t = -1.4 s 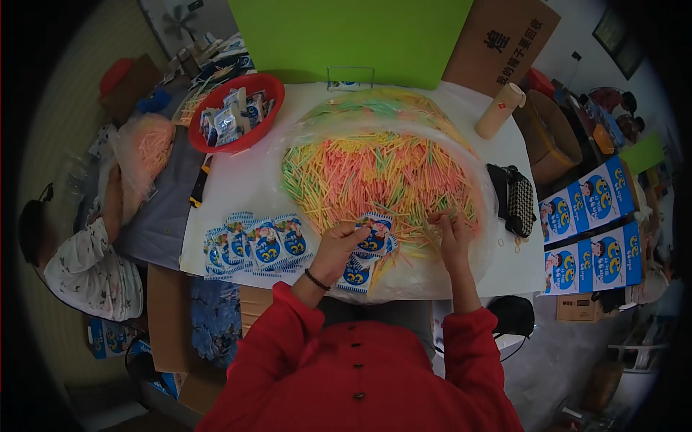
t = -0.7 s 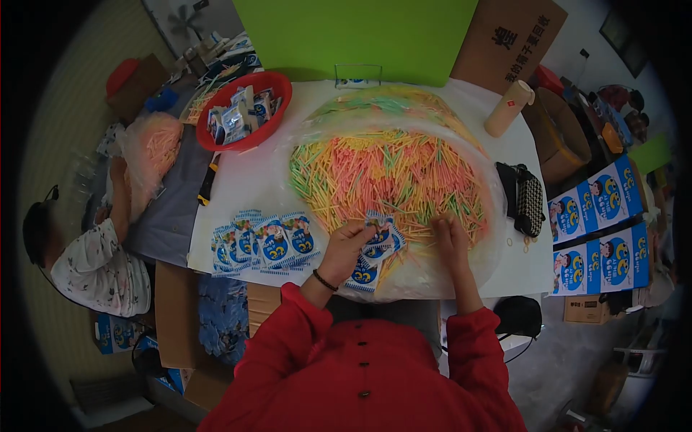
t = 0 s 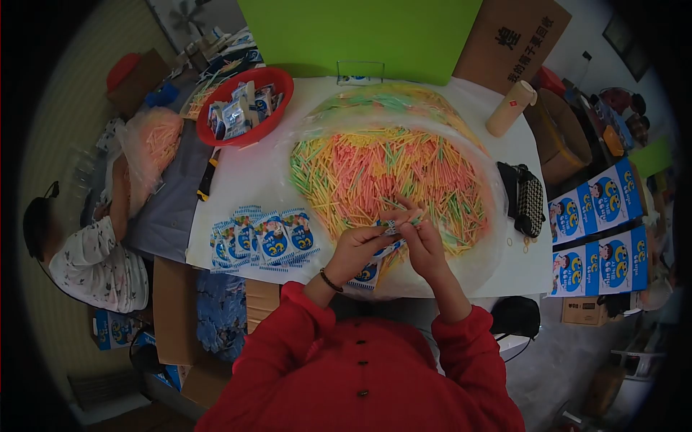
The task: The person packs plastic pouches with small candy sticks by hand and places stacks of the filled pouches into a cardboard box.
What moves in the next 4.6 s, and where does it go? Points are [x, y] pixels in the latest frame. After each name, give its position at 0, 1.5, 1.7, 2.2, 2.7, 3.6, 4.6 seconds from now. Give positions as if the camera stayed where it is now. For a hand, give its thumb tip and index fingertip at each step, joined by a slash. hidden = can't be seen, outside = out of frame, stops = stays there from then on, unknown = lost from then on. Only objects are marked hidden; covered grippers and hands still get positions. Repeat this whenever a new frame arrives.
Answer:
blue and white candy pouch: [389, 238] [296, 223] stops
blue and white candy pouch: hidden [385, 239] [385, 239] [385, 239] [369, 222] [375, 237] [382, 247]
small bunch of candy sticks: hidden hidden hidden [428, 187] [453, 207] [445, 221] [399, 235]
left hand: [387, 241]/[394, 232] [347, 232]/[339, 215] [378, 236]/[371, 228] [365, 221]/[363, 218] [357, 216]/[357, 204] [364, 232]/[371, 234] [385, 252]/[393, 243]
right hand: [406, 222]/[399, 224] [461, 230]/[462, 227] [439, 204]/[445, 203] [424, 185]/[431, 185] [448, 208]/[446, 201] [454, 211]/[445, 213] [394, 243]/[385, 236]

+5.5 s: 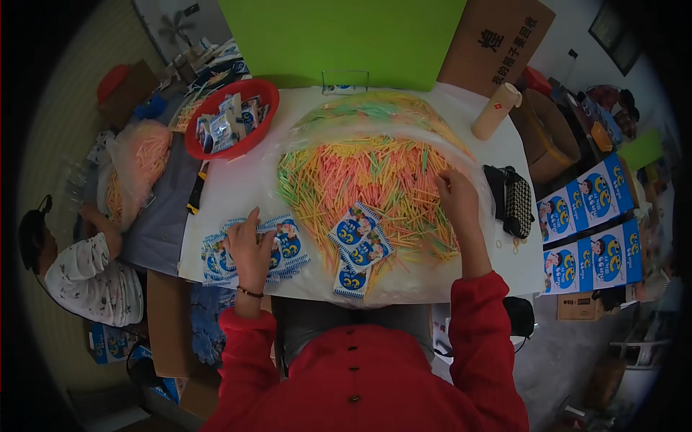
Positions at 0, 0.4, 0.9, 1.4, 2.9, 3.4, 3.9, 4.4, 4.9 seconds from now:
blue and white candy pouch: [354, 227] [354, 227] [358, 225] [349, 214] [368, 249] [372, 251] [374, 251] [370, 250] [364, 247]
small bunch of candy sticks: hidden [432, 168] [436, 224] [445, 226] [403, 234] [397, 238] [395, 238] [384, 250] hidden
left hand: [267, 236]/[258, 214] [344, 229]/[334, 215] [358, 224]/[344, 220] [346, 209]/[347, 202] [374, 270]/[376, 261] [374, 269]/[377, 262] [372, 268]/[375, 258] [373, 259]/[380, 249] [368, 255]/[367, 226]
right hand: [441, 178]/[445, 175] [436, 172]/[438, 172] [432, 224]/[429, 219] [441, 220]/[434, 218] [411, 230]/[400, 233] [393, 240]/[385, 243] [405, 230]/[393, 234] [375, 256]/[368, 247] [385, 246]/[385, 237]

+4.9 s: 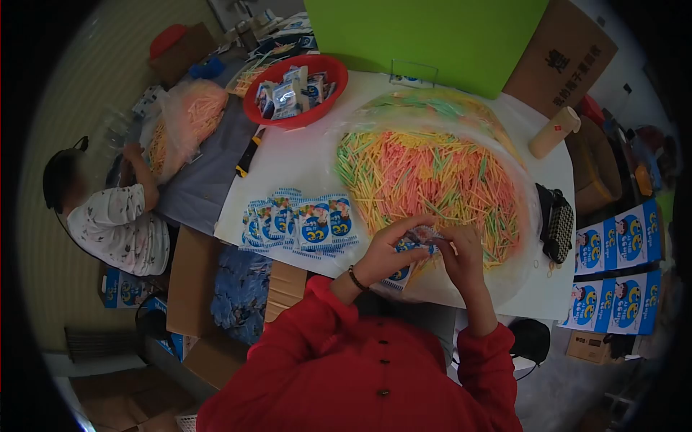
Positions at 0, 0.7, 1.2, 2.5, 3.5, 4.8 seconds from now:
blue and white candy pouch: [419, 240] [349, 220] stops
small bunch of candy sticks: hidden hidden [498, 187] [484, 231] [468, 237] hidden
left hand: [421, 248]/[426, 220] [409, 234]/[403, 219] [413, 229]/[400, 228] [403, 223]/[418, 196] [406, 233]/[414, 234] [406, 247]/[411, 225]
right hand: [439, 242]/[441, 234] [497, 208]/[503, 206] [491, 192]/[497, 198] [478, 231]/[473, 228] [466, 238]/[465, 234] [493, 224]/[484, 225]

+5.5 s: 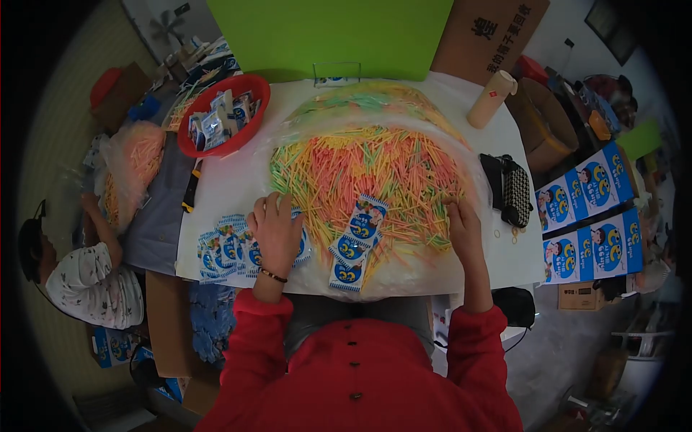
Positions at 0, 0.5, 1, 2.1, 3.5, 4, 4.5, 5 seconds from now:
blue and white candy pouch: [365, 219] [365, 219] [352, 213] [370, 232] [365, 234] [380, 225] [354, 224] [355, 241]
small bunch of candy sticks: hidden [425, 177] [432, 206] [405, 216] [391, 226] hidden hidden hidden
left hand: [300, 215]/[291, 197] [356, 216]/[344, 213] [349, 205]/[355, 198] [371, 243]/[376, 235] [372, 246]/[378, 241] [378, 231]/[388, 220] [360, 232]/[365, 219] [354, 254]/[359, 241]
right hand: [452, 201]/[447, 202] [419, 178]/[427, 183] [427, 209]/[423, 203] [400, 215]/[397, 215] [392, 226]/[385, 229] [386, 229]/[386, 200] [405, 222]/[405, 216] [398, 242]/[394, 239]

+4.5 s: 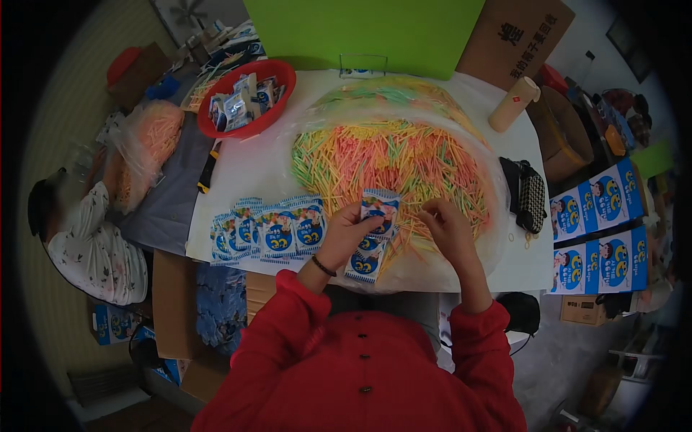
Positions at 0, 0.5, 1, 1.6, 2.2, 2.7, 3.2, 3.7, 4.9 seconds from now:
blue and white candy pouch: [377, 214] [377, 231] [373, 240] [296, 220] hidden hidden hidden hidden hidden
stack of filled blue pouches: hidden hidden hidden [287, 221] [270, 227] [268, 242] [248, 256] [249, 254] [279, 234]
left hand: [381, 223]/[387, 210] [373, 244]/[379, 231] [380, 253]/[385, 238] [301, 235]/[274, 213] [261, 236]/[245, 220] [267, 266]/[244, 233] [256, 272]/[232, 242] [260, 272]/[234, 240] [286, 258]/[276, 234]
right hand: [426, 216]/[426, 210] [417, 236]/[414, 233] [399, 239]/[398, 232] [318, 232]/[319, 221] [286, 232]/[297, 213] [291, 256]/[289, 221] [264, 275]/[255, 221] [265, 277]/[256, 222] [283, 246]/[285, 218]

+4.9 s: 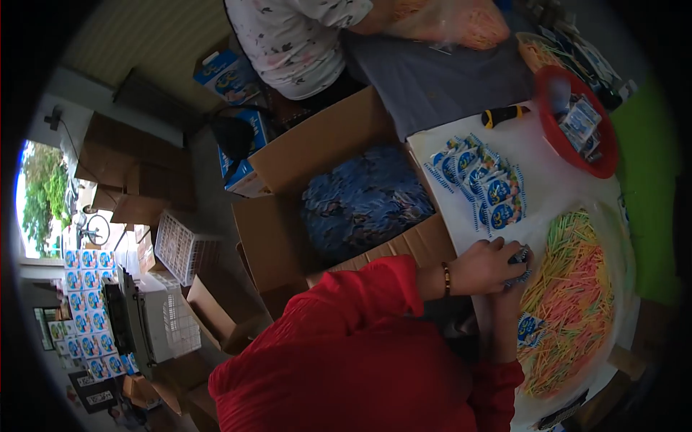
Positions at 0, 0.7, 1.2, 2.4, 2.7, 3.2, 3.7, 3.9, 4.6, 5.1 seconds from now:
stack of filled blue pouches: [517, 265] [336, 215] [332, 206] hidden hidden hidden hidden hidden hidden hidden
stack of filled blue pouches: [478, 181] [478, 181] [478, 181] [502, 193] [483, 199] [502, 190] [498, 206] [511, 197] [503, 188] [343, 175]
left hand: [498, 283]/[522, 268] [343, 216]/[336, 201] [347, 219]/[335, 190] [493, 222]/[497, 164] [482, 234]/[490, 177] [503, 217]/[509, 168] [494, 214]/[497, 187] [503, 218]/[512, 183] [507, 215]/[516, 171] [348, 192]/[339, 159]
right hand: [499, 265]/[519, 247] [491, 275]/[519, 241] [495, 270]/[513, 244] [503, 226]/[556, 200] [472, 226]/[505, 197] [483, 212]/[537, 183] [481, 220]/[536, 198] [489, 212]/[547, 197] [470, 217]/[531, 190] [485, 216]/[521, 186]

